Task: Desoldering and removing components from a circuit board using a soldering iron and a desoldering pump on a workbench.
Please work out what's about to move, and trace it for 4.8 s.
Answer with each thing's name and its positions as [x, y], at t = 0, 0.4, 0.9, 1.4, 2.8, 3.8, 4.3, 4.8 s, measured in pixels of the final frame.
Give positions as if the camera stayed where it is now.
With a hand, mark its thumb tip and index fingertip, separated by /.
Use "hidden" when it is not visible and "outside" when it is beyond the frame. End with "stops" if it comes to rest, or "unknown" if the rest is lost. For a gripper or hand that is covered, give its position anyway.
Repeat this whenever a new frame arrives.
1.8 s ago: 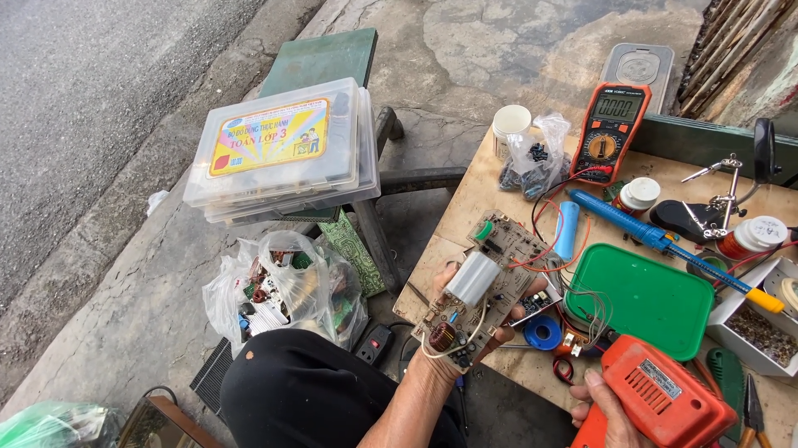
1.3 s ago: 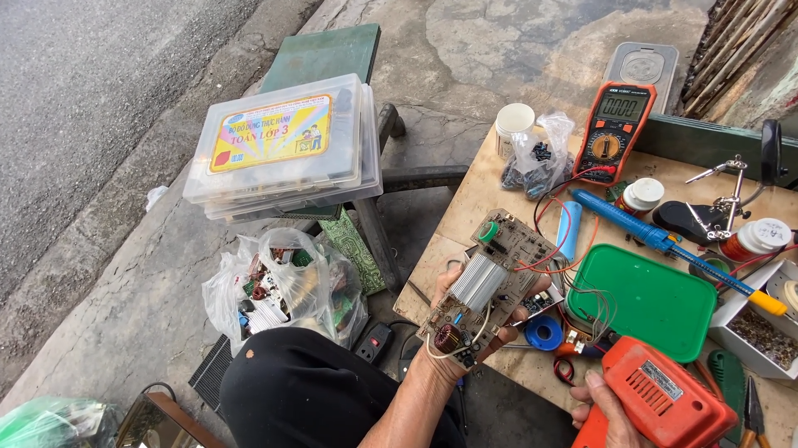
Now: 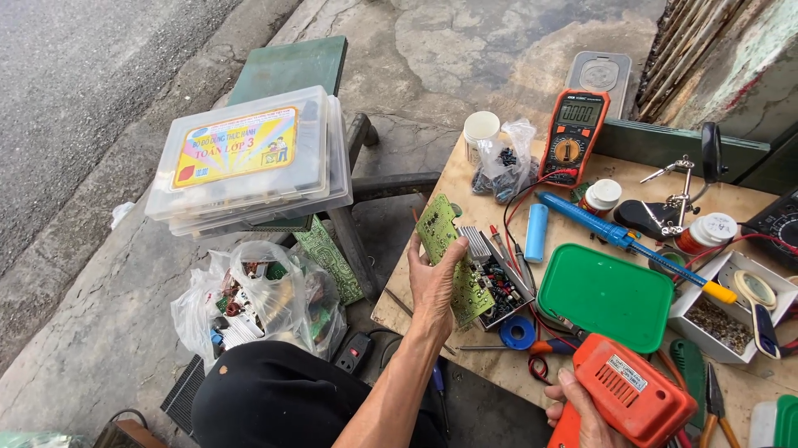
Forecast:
green circuit board with heatsink: [454, 261] [468, 267] [483, 272] [483, 267] stops
orange soldering gun: [626, 389] [626, 392] [621, 391] [622, 391] [618, 388] [592, 388] [619, 399] [615, 409]
looped solder wire: [390, 300] [390, 300] [390, 300] [390, 300] [390, 300] [390, 300] [390, 300] [442, 281]
left hand: [463, 240]/[416, 233] [478, 253]/[414, 245] [474, 260]/[432, 251] [467, 257]/[430, 233] [379, 285]/[387, 294] [433, 303]/[437, 311] [455, 307]/[455, 314] [455, 293]/[451, 309]
right hand: [566, 364]/[570, 369] [566, 366]/[571, 370] [564, 367]/[567, 370] [566, 367]/[566, 371] [560, 365]/[559, 374] [535, 377]/[544, 374] [552, 385]/[564, 381] [552, 400]/[567, 387]

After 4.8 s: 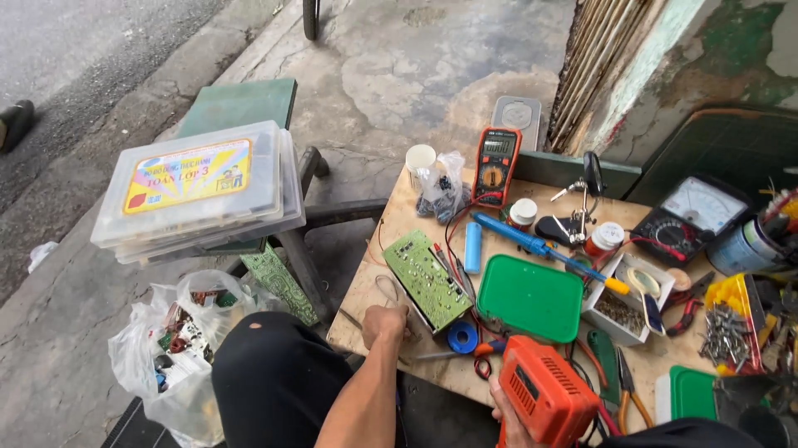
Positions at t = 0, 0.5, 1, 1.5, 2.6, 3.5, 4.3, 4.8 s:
orange soldering gun: [544, 391] [537, 392] [517, 360] [518, 361] [509, 361] [508, 360] [504, 356] [497, 359]
looped solder wire: [389, 290] [385, 287] [341, 264] [376, 258] [389, 269] stops
left hand: [405, 306]/[402, 321] [403, 294]/[398, 319] [381, 290]/[377, 290] [406, 275]/[412, 269] [416, 283]/[421, 279] stops
right hand: [492, 390]/[505, 378] [489, 394]/[516, 370] [469, 349]/[497, 330] [472, 358]/[497, 336] [466, 362]/[492, 341] [466, 369]/[477, 342] [478, 360]/[462, 343] [480, 363]/[467, 340]

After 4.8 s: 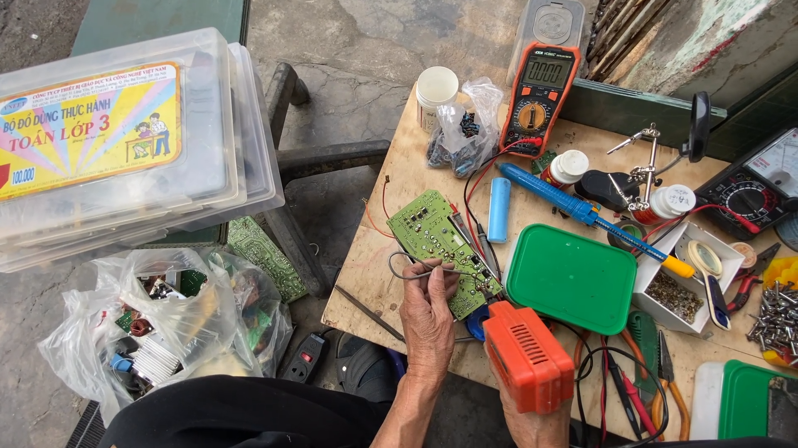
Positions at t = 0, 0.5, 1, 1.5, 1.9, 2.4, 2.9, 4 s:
looped solder wire: [407, 266] [407, 266] [407, 266] [414, 269] [417, 268] [453, 275] [471, 273] [466, 276]
left hand: [437, 274]/[440, 266] [437, 274]/[440, 266] [438, 275]/[441, 266] [443, 275]/[446, 265] [444, 275]/[447, 266] [466, 285]/[464, 271] [477, 281]/[478, 268] [474, 282]/[472, 270]

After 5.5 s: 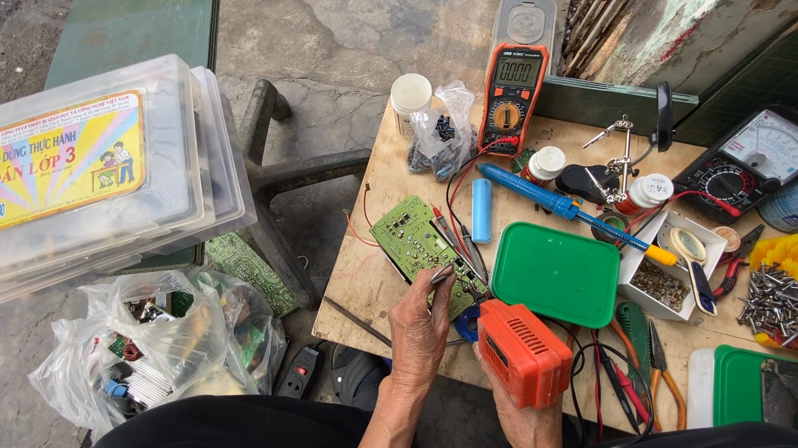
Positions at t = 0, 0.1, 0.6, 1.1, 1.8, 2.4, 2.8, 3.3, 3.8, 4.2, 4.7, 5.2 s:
right hand: [486, 354]/[487, 327] [488, 355]/[485, 329] [488, 354]/[485, 330] [488, 370]/[499, 331] [482, 353]/[524, 314] [481, 347]/[508, 321] [479, 352]/[508, 322] [479, 352]/[514, 320] [479, 351]/[515, 316] [481, 350]/[508, 322] [479, 351]/[511, 318] [477, 358]/[515, 321]

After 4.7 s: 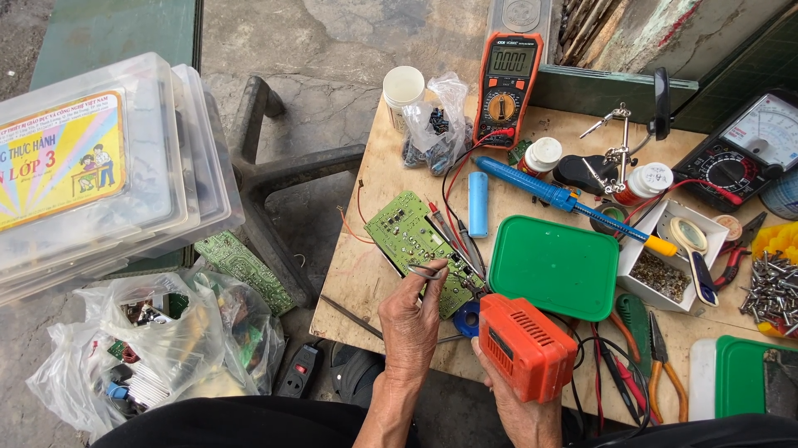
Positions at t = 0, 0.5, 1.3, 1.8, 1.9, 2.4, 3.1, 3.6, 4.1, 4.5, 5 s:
orange soldering gun: [526, 346] [525, 346] [527, 347] [525, 345] [527, 346] [525, 345] [533, 337] [521, 323] [522, 325] stops
looped solder wire: [423, 271] [427, 274] [415, 272] [408, 269] [407, 269] [407, 269] [385, 264] [388, 256] [391, 256] [392, 256] [410, 260]
left hand: [444, 277]/[443, 260] [445, 280]/[446, 264] [440, 278]/[440, 264] [435, 276]/[435, 261] [435, 276]/[435, 261] [434, 277]/[434, 262] [420, 271]/[420, 252] [415, 262]/[417, 247] [419, 262]/[418, 247] [420, 261]/[420, 247] [431, 263]/[428, 249]
right hand: [477, 348]/[509, 313] [476, 354]/[514, 316] [478, 347]/[503, 321] [477, 349]/[494, 334] [478, 350]/[493, 340] [478, 348]/[504, 318] [479, 345]/[509, 309] [472, 327]/[505, 290] [472, 332]/[505, 299] [472, 333]/[506, 299] [480, 334]/[482, 308]

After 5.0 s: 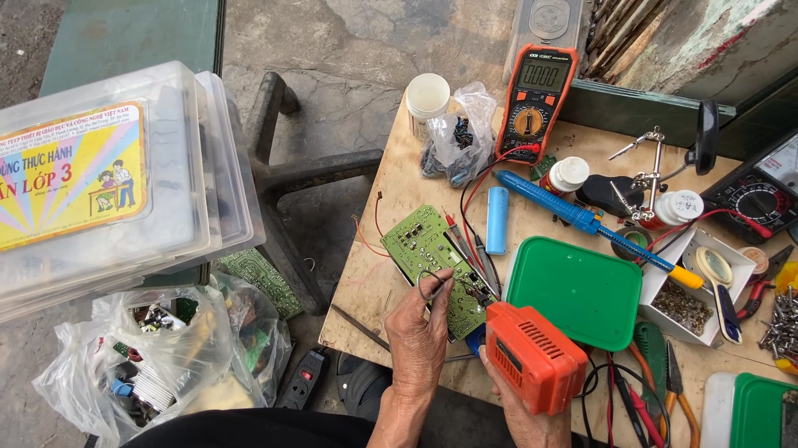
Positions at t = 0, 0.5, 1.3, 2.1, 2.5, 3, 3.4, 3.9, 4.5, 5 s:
orange soldering gun: [534, 356] [531, 357] [518, 356] [518, 354] [525, 358] [525, 357] [524, 355] [523, 353] [550, 367] [557, 378]
looped solder wire: [430, 284] [434, 291] [450, 277] [443, 262] [446, 266] [441, 269] [446, 280] [446, 288] [445, 276] [450, 285]
left hand: [452, 287]/[450, 273] [454, 291]/[455, 271] [470, 289]/[467, 282] [466, 283]/[465, 280] [464, 288]/[467, 274] [464, 288]/[467, 271] [472, 286]/[467, 285] [466, 291]/[472, 282] [472, 286]/[469, 283] [475, 287]/[466, 288]
right hand: [495, 359]/[500, 334] [496, 361]/[483, 344] [493, 364]/[486, 334] [485, 362]/[503, 330] [484, 364]/[505, 332] [483, 364]/[507, 326] [484, 363]/[510, 330] [483, 362]/[512, 326] [503, 373]/[509, 364] [512, 379]/[537, 341]

